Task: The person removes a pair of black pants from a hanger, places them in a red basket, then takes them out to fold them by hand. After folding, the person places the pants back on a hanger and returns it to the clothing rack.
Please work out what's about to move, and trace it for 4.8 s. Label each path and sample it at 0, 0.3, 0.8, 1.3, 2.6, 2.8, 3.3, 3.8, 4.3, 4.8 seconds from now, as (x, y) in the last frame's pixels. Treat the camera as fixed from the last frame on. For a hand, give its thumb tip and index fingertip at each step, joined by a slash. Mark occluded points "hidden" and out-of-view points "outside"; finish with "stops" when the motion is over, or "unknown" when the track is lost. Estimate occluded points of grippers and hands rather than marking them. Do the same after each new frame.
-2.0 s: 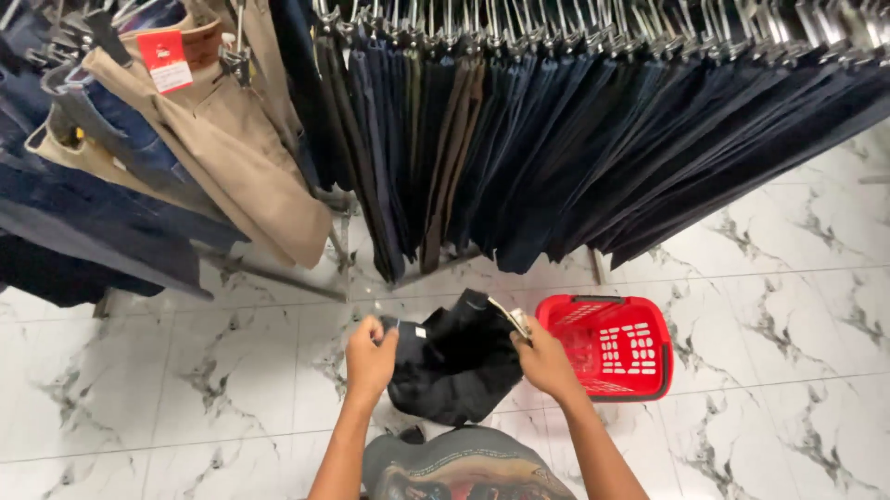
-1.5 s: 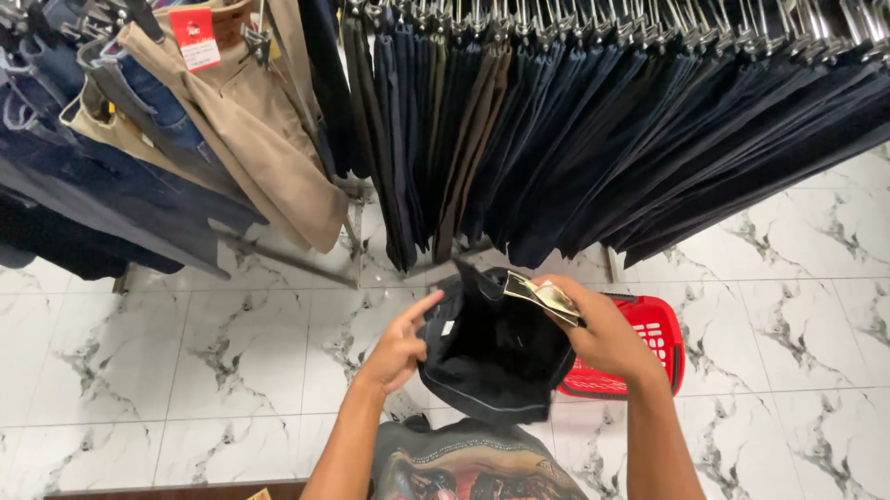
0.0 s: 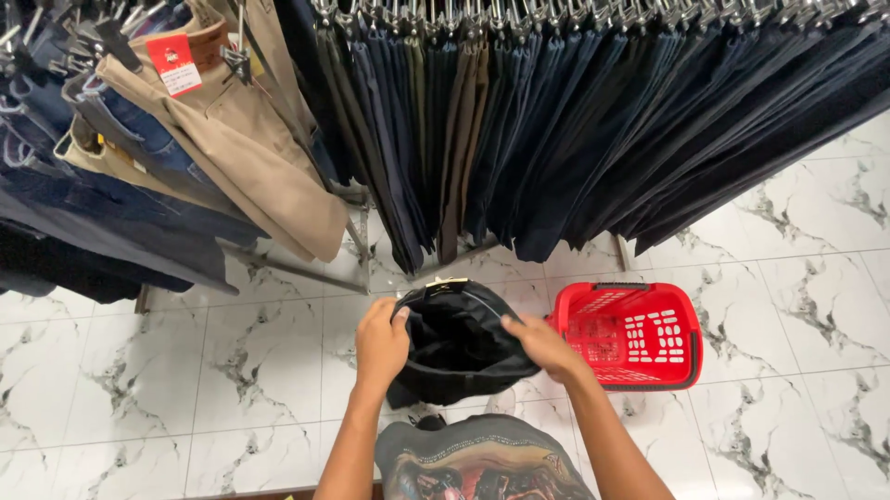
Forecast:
black pants with paper tags: (459, 344) (463, 273) (482, 295) (465, 320) (459, 314) (450, 352) (441, 336) (471, 324) (512, 308) (475, 315)
left hand: (402, 306)/(405, 309) (370, 255)/(376, 264) (407, 273)/(399, 278) (402, 278)/(404, 282) (401, 288)/(405, 294) (404, 291)/(410, 298) (387, 299)/(389, 299) (441, 304)/(421, 247) (466, 283)/(473, 274) (434, 269)/(441, 266)
right hand: (493, 319)/(495, 322) (574, 255)/(566, 228) (580, 255)/(578, 247) (554, 281)/(548, 274) (522, 300)/(516, 297) (497, 306)/(501, 314) (496, 300)/(488, 293) (482, 283)/(457, 273) (557, 223)/(543, 202) (501, 345)/(498, 336)

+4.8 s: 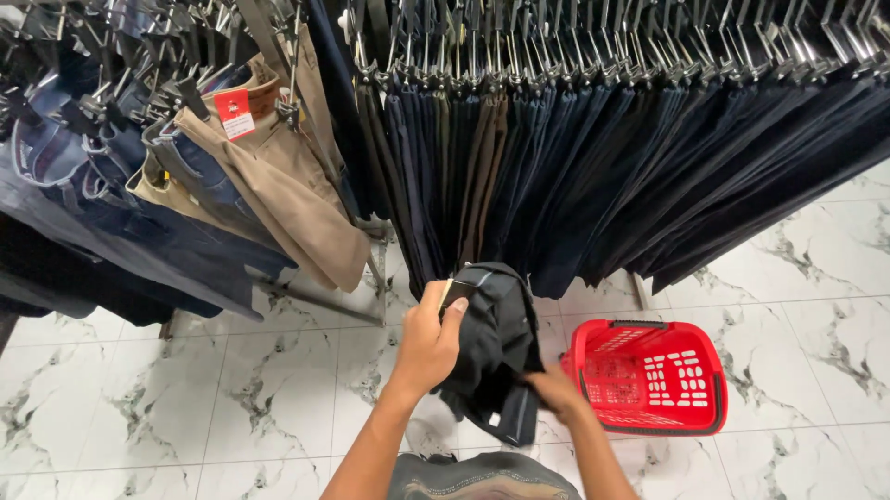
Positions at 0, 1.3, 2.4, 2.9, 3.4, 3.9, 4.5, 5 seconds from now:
black pants with paper tags: (494, 347) (491, 348) (476, 367) (482, 375) (470, 344) (477, 331) (500, 328) (462, 327)
left hand: (457, 300)/(464, 298) (420, 318)/(422, 291) (413, 347)/(410, 320) (428, 361)/(428, 330) (423, 348)/(415, 323) (452, 341)/(404, 298) (433, 263)/(422, 256) (398, 275)/(422, 285)
right hand: (518, 379)/(515, 370) (555, 297)/(548, 296) (542, 329)/(537, 332) (521, 357)/(527, 373) (529, 347)/(532, 361) (516, 297)/(512, 305) (567, 314)/(592, 290) (530, 364)/(535, 373)

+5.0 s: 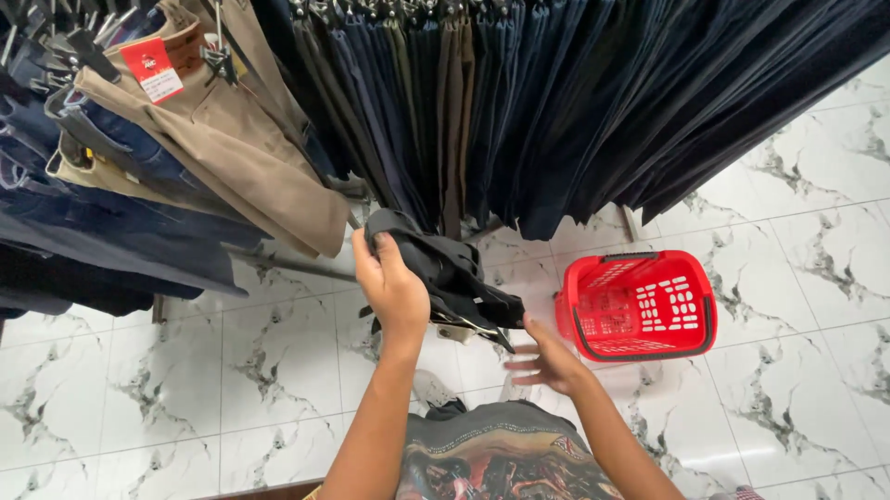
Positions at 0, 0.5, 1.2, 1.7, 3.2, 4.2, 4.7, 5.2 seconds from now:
black pants with paper tags: (448, 285) (459, 299) (450, 270) (459, 291) (452, 285) (477, 295) (449, 303) (448, 318)
left hand: (371, 237)/(400, 245) (371, 276)/(396, 283) (341, 269)/(345, 255) (384, 300)/(379, 275) (485, 312)/(489, 311) (471, 339)/(457, 336) (506, 344)/(486, 336) (510, 319)/(494, 325)
right hand: (525, 311)/(530, 319) (520, 329)/(536, 299) (522, 211)/(524, 205) (539, 270)/(545, 267) (492, 271)/(502, 262) (525, 291)/(513, 279) (493, 321)/(501, 281) (493, 362)/(487, 296)

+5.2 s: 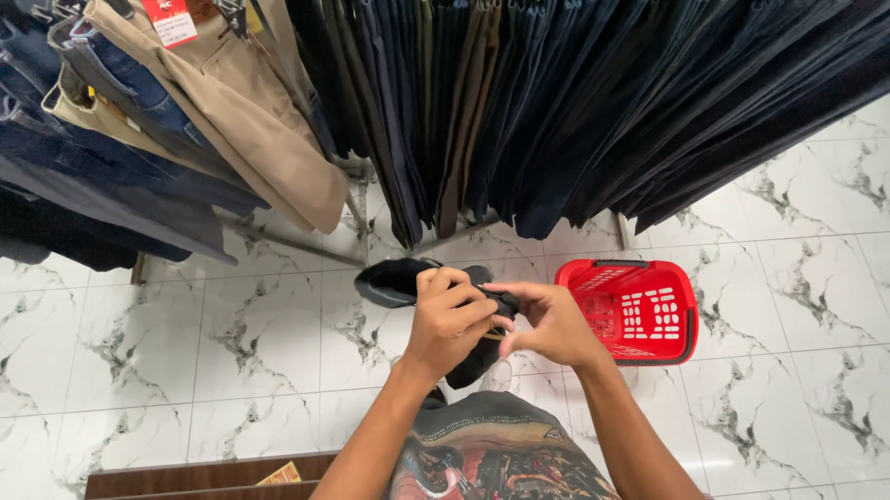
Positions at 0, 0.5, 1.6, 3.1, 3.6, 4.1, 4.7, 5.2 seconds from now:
black pants with paper tags: (448, 303) (473, 308) (403, 255) (360, 203) (364, 204) (357, 235) (304, 167) (267, 124)
left hand: (511, 309)/(495, 313) (424, 345)/(413, 301) (344, 264)/(325, 262) (371, 176)/(378, 170) (323, 145)/(347, 130) (297, 162)/(315, 138) (307, 132)/(314, 124) (246, 37)/outside
right hand: (489, 350)/(488, 285) (537, 293)/(542, 274) (528, 179)/(524, 215) (397, 207)/(397, 190) (438, 236)/(430, 224) (466, 243)/(473, 234) (333, 145)/(318, 120) (321, 101)/(308, 83)

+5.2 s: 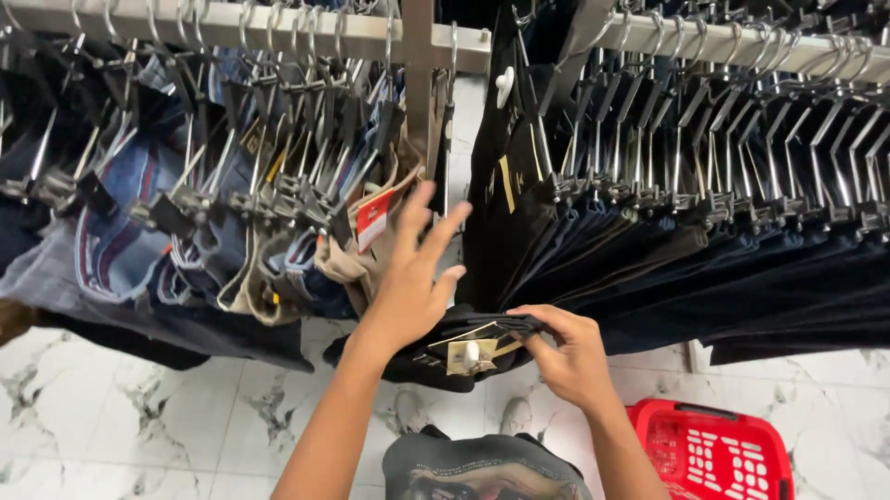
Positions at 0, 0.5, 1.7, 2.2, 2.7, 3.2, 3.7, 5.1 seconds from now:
black pants with paper tags: (452, 350) (451, 332) (528, 382) (569, 390) (588, 384) (573, 377) (501, 351) (658, 371)
metal clip hanger: (445, 139) (456, 150) (513, 324) (525, 338) (537, 335) (526, 333) (509, 334) (664, 316)
left hand: (456, 267)/(465, 207) (460, 232)/(496, 215) (545, 341)/(551, 291) (565, 347)/(574, 325) (589, 342)/(599, 326) (619, 358)/(621, 306) (606, 384)/(637, 331) (641, 339)/(647, 342)
right hand: (514, 329)/(508, 315) (518, 315)/(510, 303) (584, 366)/(575, 352) (611, 379)/(600, 363) (602, 366)/(612, 339) (604, 361)/(609, 328) (598, 366)/(604, 348) (778, 348)/(746, 336)

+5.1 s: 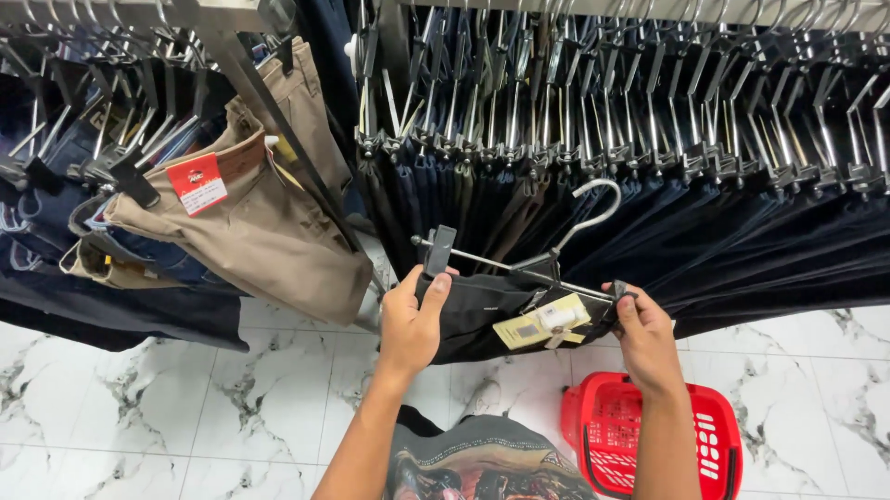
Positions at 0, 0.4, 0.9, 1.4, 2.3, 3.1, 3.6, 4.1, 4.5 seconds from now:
black pants with paper tags: (494, 317) (485, 316) (446, 341) (370, 326) (336, 296) (351, 303) (349, 320) (326, 305) (344, 310)
metal clip hanger: (526, 269) (521, 274) (488, 286) (445, 294) (402, 277) (402, 276) (391, 297) (363, 285) (342, 299)
left hand: (441, 278)/(458, 283) (432, 276)/(451, 280) (422, 285)/(438, 292) (355, 277)/(360, 282) (321, 275)/(322, 274) (329, 280)/(332, 265) (255, 229)/(314, 302) (232, 243)/(272, 244) (353, 304)/(357, 295)
right hand: (625, 293)/(605, 285) (623, 292)/(626, 281) (441, 277)/(436, 242) (382, 276)/(368, 234) (351, 264)/(347, 244) (391, 299)/(419, 305) (408, 304)/(403, 297) (397, 300)/(393, 290) (354, 319)/(351, 301)

